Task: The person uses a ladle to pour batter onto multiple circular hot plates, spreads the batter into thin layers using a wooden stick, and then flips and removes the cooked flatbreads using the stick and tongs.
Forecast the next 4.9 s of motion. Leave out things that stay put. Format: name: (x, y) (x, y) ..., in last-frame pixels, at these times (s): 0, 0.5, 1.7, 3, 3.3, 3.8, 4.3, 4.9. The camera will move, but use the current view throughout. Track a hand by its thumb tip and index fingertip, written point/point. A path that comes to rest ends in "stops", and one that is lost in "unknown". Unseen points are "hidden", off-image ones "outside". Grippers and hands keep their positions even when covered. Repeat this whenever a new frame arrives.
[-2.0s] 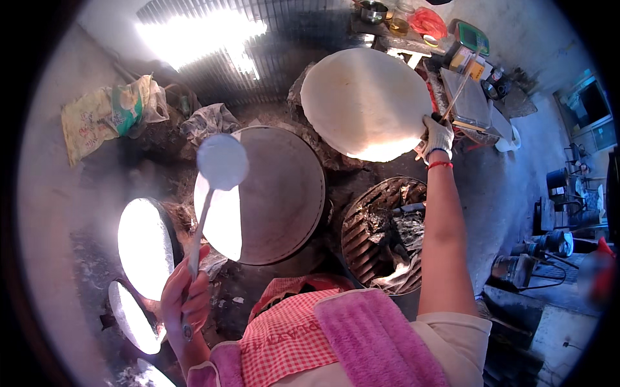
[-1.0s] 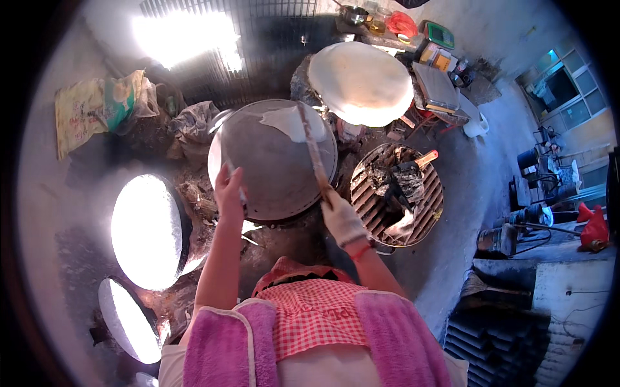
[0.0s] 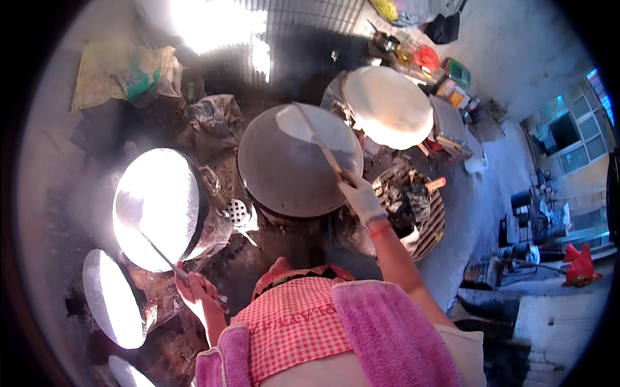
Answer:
metal ladle: (151, 244) (174, 258) (175, 260) (213, 208) (238, 204) (289, 230) (168, 269) (157, 292)
long flat wooden stick: (320, 143) (341, 147) (307, 133) (293, 170) (314, 159) (342, 224) (250, 191) (350, 176)
left hand: (189, 271)/(180, 260) (223, 280)/(208, 270) (227, 283)/(209, 272) (231, 253)/(216, 238) (252, 252)/(235, 233) (280, 286)/(274, 261) (193, 309)/(196, 295) (179, 323)/(180, 307)
right hand: (343, 182)/(341, 175) (348, 169)/(342, 164) (339, 161)/(332, 157) (351, 178)/(344, 167) (353, 175)/(347, 166) (367, 264)/(367, 253) (254, 219)/(252, 224) (356, 214)/(354, 221)

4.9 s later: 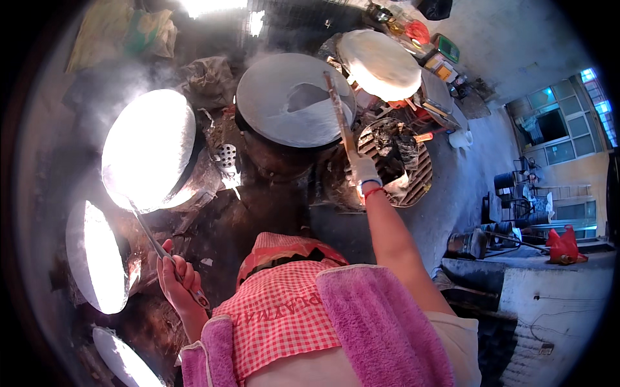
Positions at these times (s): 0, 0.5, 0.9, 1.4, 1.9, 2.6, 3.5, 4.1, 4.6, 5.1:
metal ladle: (142, 224) (195, 204) (217, 199) (201, 205) (192, 222) (295, 155) (255, 204) (245, 379) outside outside
long flat wooden stick: (340, 116) (336, 103) (358, 101) (341, 118) (315, 123) (354, 114) (346, 117) (224, 237) (142, 269) (116, 269)
left hand: (164, 259)/(166, 243) (219, 238)/(219, 223) (246, 229)/(242, 213) (228, 244)/(229, 232) (216, 263)/(217, 250) (302, 169)/(304, 166) (278, 255)/(278, 231) outside/(266, 377) outside outside
right hand: (346, 152)/(344, 161) (359, 132)/(356, 140) (368, 125)/(363, 119) (347, 141)/(342, 135) (337, 152)/(333, 145) (364, 154)/(356, 146) (355, 141)/(349, 136) (273, 255)/(261, 243) (189, 271)/(180, 260) (154, 264)/(141, 256)

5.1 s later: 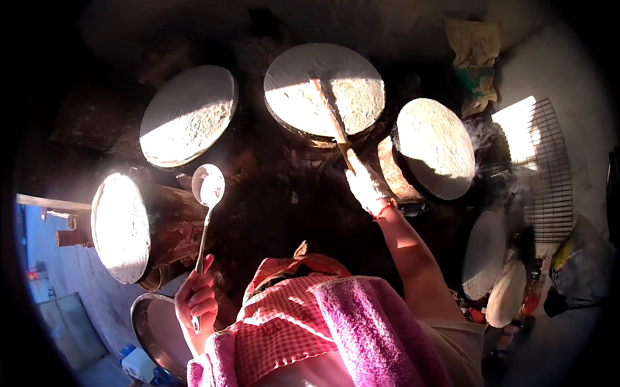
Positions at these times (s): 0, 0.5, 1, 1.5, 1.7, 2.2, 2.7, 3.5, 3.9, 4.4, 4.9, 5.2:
metal ladle: (205, 224) (204, 221) (203, 194) (155, 230) (138, 253) (139, 332) (153, 365) (155, 364) (152, 360) (168, 374) (177, 381) (160, 350)
long flat wooden stick: (332, 121) (345, 117) (381, 96) (324, 95) (255, 86) (184, 133) (131, 191) (111, 163) (113, 144) (94, 148) (68, 143) (265, 70)
round thin flatbread: (120, 227) (120, 227) (120, 227) (120, 227) (120, 227) (120, 227) (120, 227) (120, 227) (135, 219) (128, 223) (103, 231) (207, 223)
left hand: (190, 271)/(210, 255) (193, 265)/(211, 249) (187, 245)/(207, 227) (158, 275)/(171, 251) (147, 300)/(154, 273) (161, 362)/(154, 341) outside/(166, 373) (176, 385)/(167, 370) (179, 385)/(167, 369) outside/(180, 379) outside/(191, 382) (180, 375)/(178, 360)
right hand: (352, 172)/(354, 154) (352, 164)/(353, 160) (370, 152)/(371, 148) (342, 150)/(340, 149) (274, 143)/(272, 141) (217, 167)/(224, 166) (172, 203)/(174, 200) (145, 199)/(144, 194) (133, 172)/(133, 162) (117, 174)/(123, 164) (97, 180)/(110, 164) (260, 181)/(279, 162)

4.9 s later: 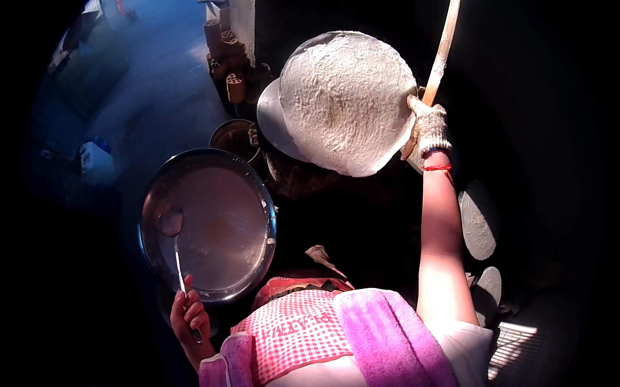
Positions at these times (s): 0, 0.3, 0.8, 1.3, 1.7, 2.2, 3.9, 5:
metal ladle: (176, 252) (237, 220) (421, 318) (462, 357) (465, 369) (436, 358) (197, 230) (186, 221)
long flat wooden stick: (441, 60) (539, 225) outside outside outside (419, 358) (191, 268) (188, 256)
round thin flatbread: (347, 103) (454, 225) outside outside outside outside hidden hidden
stained wiping cloth pad: hidden hidden hidden outside outside outside (407, 168) (298, 147)
left hand: (181, 288)/(193, 272) (219, 261)/(237, 249) (404, 323)/(407, 324) (460, 358)/(454, 361) (464, 369)/(459, 367) (435, 353)/(430, 353) (176, 263)/(190, 249) (170, 256)/(175, 238)
right hand: (418, 100)/(425, 107) (500, 244)/(500, 244) outside outside outside outside (379, 177)/(391, 170) (283, 176)/(276, 159)

